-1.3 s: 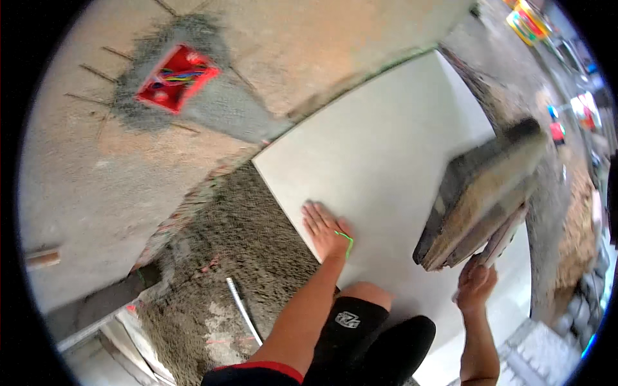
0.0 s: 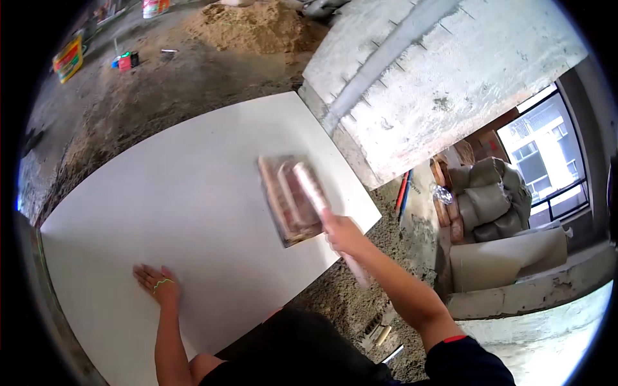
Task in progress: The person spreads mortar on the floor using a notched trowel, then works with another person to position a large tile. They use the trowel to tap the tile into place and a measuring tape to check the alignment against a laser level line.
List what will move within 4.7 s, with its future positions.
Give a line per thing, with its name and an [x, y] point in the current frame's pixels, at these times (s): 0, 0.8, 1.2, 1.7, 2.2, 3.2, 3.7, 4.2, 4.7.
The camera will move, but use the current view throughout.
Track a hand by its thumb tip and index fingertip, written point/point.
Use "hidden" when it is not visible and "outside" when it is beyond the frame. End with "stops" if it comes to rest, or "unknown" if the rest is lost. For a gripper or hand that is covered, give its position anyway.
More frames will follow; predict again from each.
rubber tile-tapping trowel with white handle: [295, 199] [303, 184] [299, 110] [288, 110] [237, 165] [40, 223] [81, 259] [166, 247] [157, 266]
left hand: [158, 270]/[138, 266] [183, 223]/[163, 219] [188, 222]/[164, 218] [188, 223]/[165, 218] [194, 221]/[170, 219] [98, 308]/[86, 318] [96, 309]/[84, 315] [113, 329]/[109, 330] outside
right hand: [327, 218]/[328, 237] [316, 188]/[319, 208] [313, 127]/[314, 144] [298, 118]/[303, 136] [252, 168]/[265, 185] [51, 216]/[66, 218] [94, 266]/[100, 262] [203, 250]/[203, 243] [207, 282]/[212, 276]

